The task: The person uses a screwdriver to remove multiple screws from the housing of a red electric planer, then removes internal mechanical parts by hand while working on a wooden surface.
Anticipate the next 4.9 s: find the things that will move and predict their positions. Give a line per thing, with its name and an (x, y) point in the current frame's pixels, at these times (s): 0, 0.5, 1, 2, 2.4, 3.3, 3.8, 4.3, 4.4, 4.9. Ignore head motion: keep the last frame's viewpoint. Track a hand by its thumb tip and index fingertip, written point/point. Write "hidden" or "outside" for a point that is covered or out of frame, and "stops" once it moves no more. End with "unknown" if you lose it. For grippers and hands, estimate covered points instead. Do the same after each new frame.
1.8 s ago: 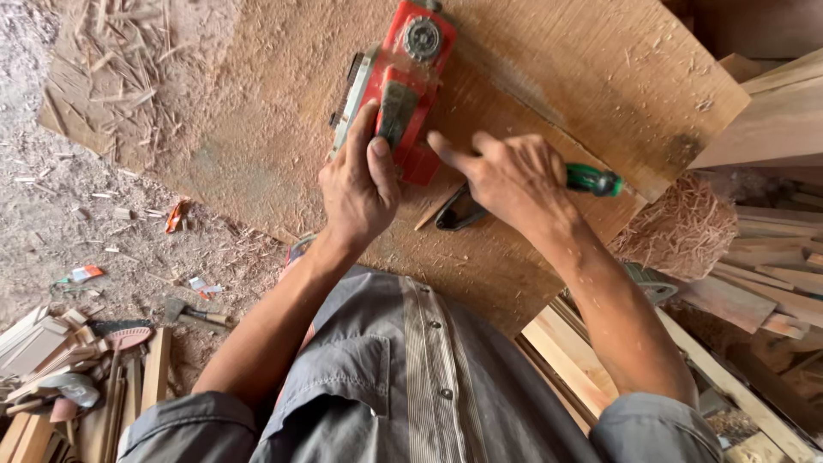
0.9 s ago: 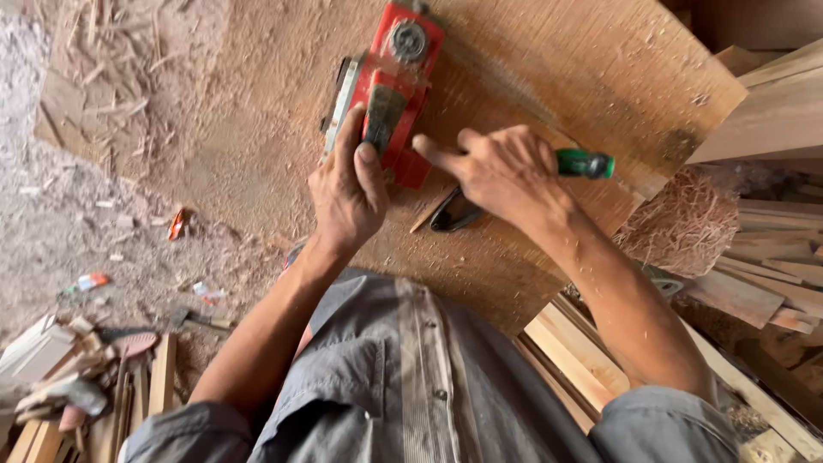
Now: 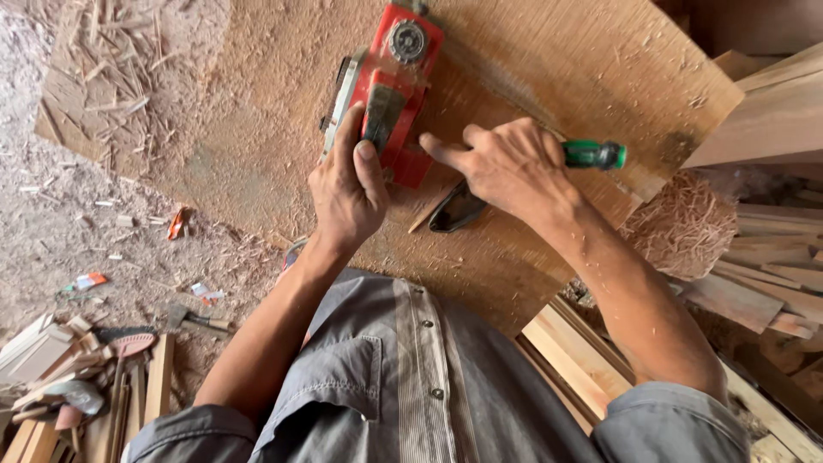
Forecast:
green-handled screwdriver: (572, 153) (567, 171) (571, 173) (571, 178) (572, 178) (570, 172) (568, 176) stops

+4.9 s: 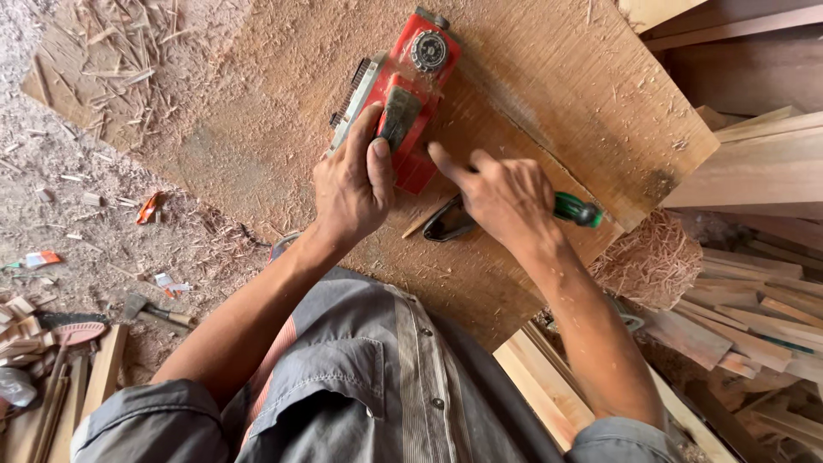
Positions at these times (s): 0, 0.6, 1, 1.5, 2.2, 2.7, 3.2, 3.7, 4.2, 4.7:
red electric planer: (403, 100) (399, 97) (397, 96) (397, 96) (393, 114) (355, 138) (352, 155) (358, 149) stops
green-handled screwdriver: (562, 205) (559, 203) (566, 206) (436, 200) (410, 327) (454, 331) (439, 309) (391, 281) (369, 227) (345, 166)
left hand: (379, 141)/(373, 102) (375, 136)/(369, 97) (372, 137)/(368, 100) (373, 131)/(364, 94) (397, 74)/(386, 45) (275, 211)/(294, 145) (277, 228)/(291, 159) (284, 222)/(298, 154) (290, 215)/(300, 151) (296, 208)/(306, 146)
right hand: (477, 173)/(431, 143) (474, 170)/(426, 140) (479, 164)/(434, 139) (413, 200)/(418, 151) (415, 292)/(414, 286) (450, 344)/(466, 312) (439, 325)/(453, 314) (431, 312)/(425, 277) (421, 240)/(452, 263) (407, 220)/(426, 206)

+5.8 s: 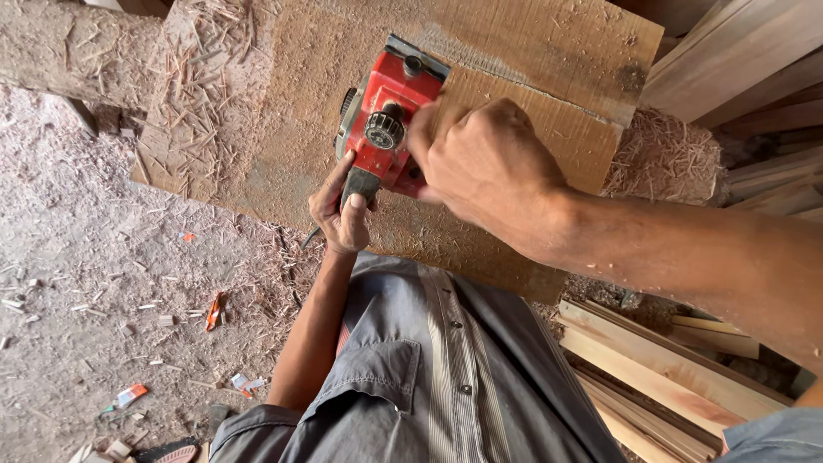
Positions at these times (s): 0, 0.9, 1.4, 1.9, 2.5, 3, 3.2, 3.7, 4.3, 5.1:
green-handled screwdriver: hidden (473, 161) (431, 182) (421, 190) (423, 186) (415, 202) (470, 192) (510, 192) (567, 209) (534, 168)
right hand: (487, 132)/(472, 124) (481, 161)/(482, 155) (415, 180)/(424, 173) (407, 188)/(418, 173) (411, 184)/(417, 174) (412, 186)/(420, 180) (455, 180)/(457, 176) (502, 190)/(495, 188) (482, 183)/(458, 173) (440, 172)/(473, 189)

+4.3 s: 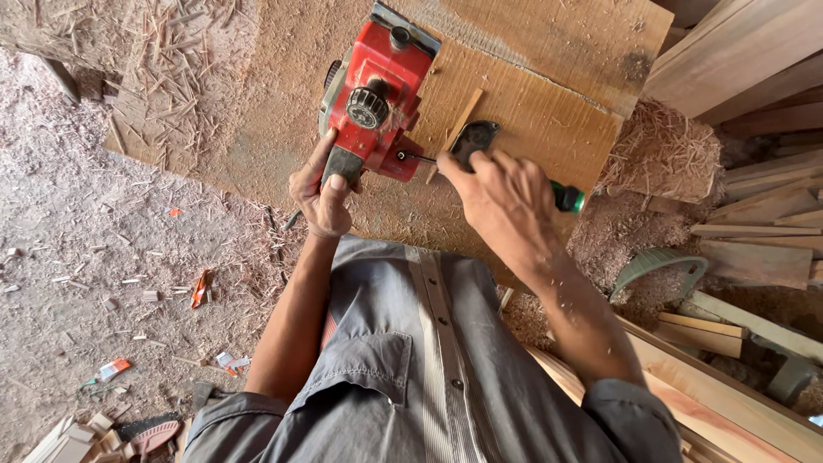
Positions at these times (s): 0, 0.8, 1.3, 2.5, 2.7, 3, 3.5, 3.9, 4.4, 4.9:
red electric planer: (377, 100) (377, 104) (377, 102) (373, 104) (372, 104) (380, 94) (400, 70) (389, 105) (336, 107) (349, 116)
green-handled screwdriver: (558, 195) (527, 151) (566, 208) (567, 228) (504, 167) (464, 213) (489, 237) (489, 229) (460, 217) (454, 204)
left hand: (337, 177)/(335, 130) (338, 180)/(335, 131) (337, 180)/(331, 129) (336, 179)/(329, 128) (335, 179)/(329, 127) (343, 174)/(342, 122) (395, 77)/(369, 26) (346, 65)/(351, 51) (240, 90)/(278, 95) (258, 109)/(288, 112)
right hand: (471, 165)/(447, 153) (429, 151)/(463, 170) (490, 156)/(516, 190) (508, 165)/(512, 193) (512, 170)/(510, 188) (476, 212)/(474, 230) (498, 208)/(484, 209) (501, 210)/(492, 190) (463, 231)/(465, 203) (460, 221)/(454, 200)

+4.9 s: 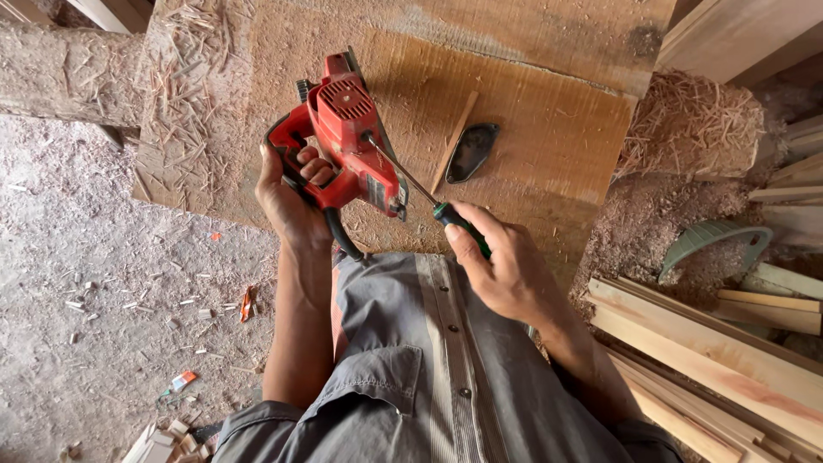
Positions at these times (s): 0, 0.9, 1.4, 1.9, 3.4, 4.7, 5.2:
red electric planer: (343, 139) (357, 144) (361, 142) (367, 141) (392, 150) (385, 125) (391, 125)
green-handled screwdriver: (445, 213) (462, 211) (470, 214) (470, 207) (457, 152) (468, 117) (466, 136)
left hand: (258, 146)/(286, 144) (283, 170)/(317, 165) (286, 167)/(319, 156) (290, 165)/(321, 152) (335, 152)/(353, 156) (326, 145)/(338, 127) (330, 145)/(341, 136)
right hand: (451, 231)/(447, 209) (464, 220)/(487, 222) (459, 218)/(502, 199) (473, 206)/(503, 226) (428, 154)/(437, 147) (436, 132)/(440, 129) (436, 133)/(446, 139)

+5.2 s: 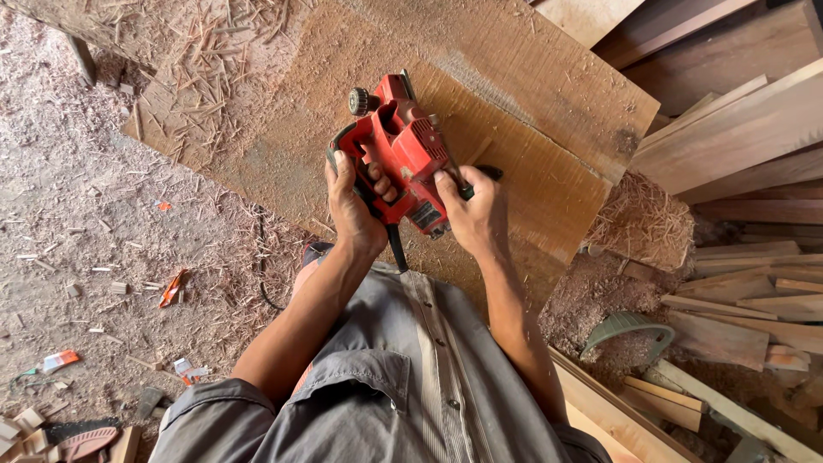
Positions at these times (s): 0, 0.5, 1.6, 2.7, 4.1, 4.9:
red electric planer: (401, 154) (403, 155) (389, 159) (390, 159) (381, 160) (366, 162)
green-handled screwdriver: (463, 186) (463, 187) (488, 206) (562, 199) (567, 255) (514, 264)
left hand: (340, 152)/(351, 148) (341, 153)/(352, 147) (312, 152)/(346, 163) (313, 153)/(344, 162) (305, 154)/(336, 167) (296, 161)/(328, 171)
right hand: (439, 176)/(444, 184) (437, 178)/(449, 181) (467, 203)/(473, 191) (454, 178)/(465, 165) (494, 211)/(504, 225) (525, 237)/(533, 228)

